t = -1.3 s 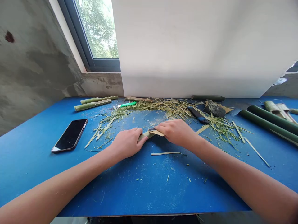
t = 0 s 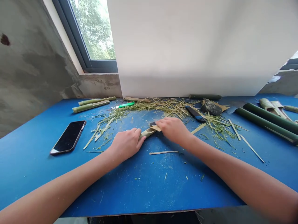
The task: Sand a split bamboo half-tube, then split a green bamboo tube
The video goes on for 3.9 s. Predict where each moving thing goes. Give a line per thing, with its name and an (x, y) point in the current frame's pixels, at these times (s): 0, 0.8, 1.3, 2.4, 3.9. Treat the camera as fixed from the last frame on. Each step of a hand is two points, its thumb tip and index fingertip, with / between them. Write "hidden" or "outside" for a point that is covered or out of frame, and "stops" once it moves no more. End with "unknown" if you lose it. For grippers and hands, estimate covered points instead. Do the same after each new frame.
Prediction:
carved bamboo half-tube: (145, 134) (143, 134) (138, 133) (139, 132) (141, 134)
black sandpaper sheet with brown backing: (156, 126) (156, 118) (152, 123) (158, 122) (167, 112)
right hand: (162, 126)/(160, 128) (162, 121)/(160, 121) (152, 133)/(148, 131) (158, 127)/(156, 130) (166, 117)/(168, 120)

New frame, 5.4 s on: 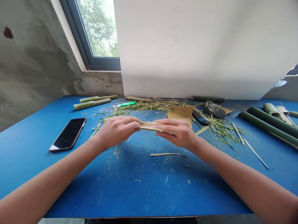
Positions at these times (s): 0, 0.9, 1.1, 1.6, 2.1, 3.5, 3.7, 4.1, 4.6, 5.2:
carved bamboo half-tube: (141, 125) (141, 125) (141, 124) (142, 124) (130, 125) (140, 129) (138, 126) (142, 130) (139, 125) (176, 85)
left hand: (138, 128)/(137, 128) (137, 129)/(141, 129) (136, 130)/(143, 130) (135, 131)/(143, 128) (135, 130)/(142, 131) (143, 135)/(141, 125) (140, 131)/(137, 123) (143, 135)/(143, 125) (138, 129)/(137, 122) (135, 126)/(142, 118)
right hand: (158, 133)/(152, 130) (162, 133)/(165, 134) (162, 134)/(166, 134) (160, 132)/(158, 129) (157, 126)/(160, 125) (154, 131)/(163, 136) (167, 125)/(166, 126) (153, 136)/(159, 136) (161, 126)/(159, 122) (172, 108)/(169, 108)

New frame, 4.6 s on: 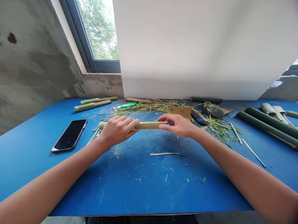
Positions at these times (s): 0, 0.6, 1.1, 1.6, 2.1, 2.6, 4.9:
carved bamboo half-tube: (139, 126) (174, 87) (191, 99) (198, 91) (153, 140) (139, 124) (141, 127)
left hand: (139, 129)/(137, 122) (135, 126)/(142, 119) (138, 131)/(142, 126) (138, 132)/(142, 127) (141, 135)/(147, 129) (139, 130)/(134, 128) (145, 134)/(139, 136)
right hand: (160, 126)/(158, 122) (170, 109)/(168, 109) (176, 103)/(176, 101) (172, 106)/(171, 110) (154, 140)/(158, 145) (169, 122)/(169, 119) unknown

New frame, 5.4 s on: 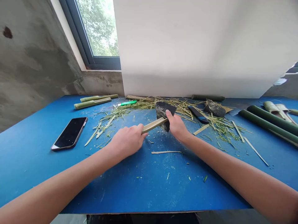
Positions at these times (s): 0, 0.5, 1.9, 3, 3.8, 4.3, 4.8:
carved bamboo half-tube: (144, 129) (139, 125) (139, 125) (142, 127) (143, 131) (140, 127) (144, 129)
right hand: (166, 109)/(170, 120) (160, 113)/(161, 121) (162, 114)/(163, 122) (162, 113)/(160, 119) (162, 114)/(162, 121) (162, 113)/(159, 116) unknown

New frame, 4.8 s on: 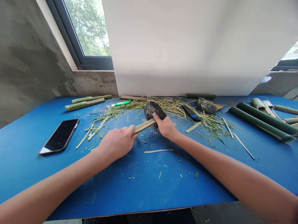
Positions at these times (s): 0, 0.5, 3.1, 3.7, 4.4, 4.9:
carved bamboo half-tube: (136, 129) (135, 128) (128, 129) (129, 131) (127, 123) (130, 128)
left hand: (137, 135)/(131, 136) (135, 132)/(129, 133) (133, 132)/(130, 132) (133, 134)/(130, 134) (130, 125)/(126, 124) (133, 131)/(128, 131)

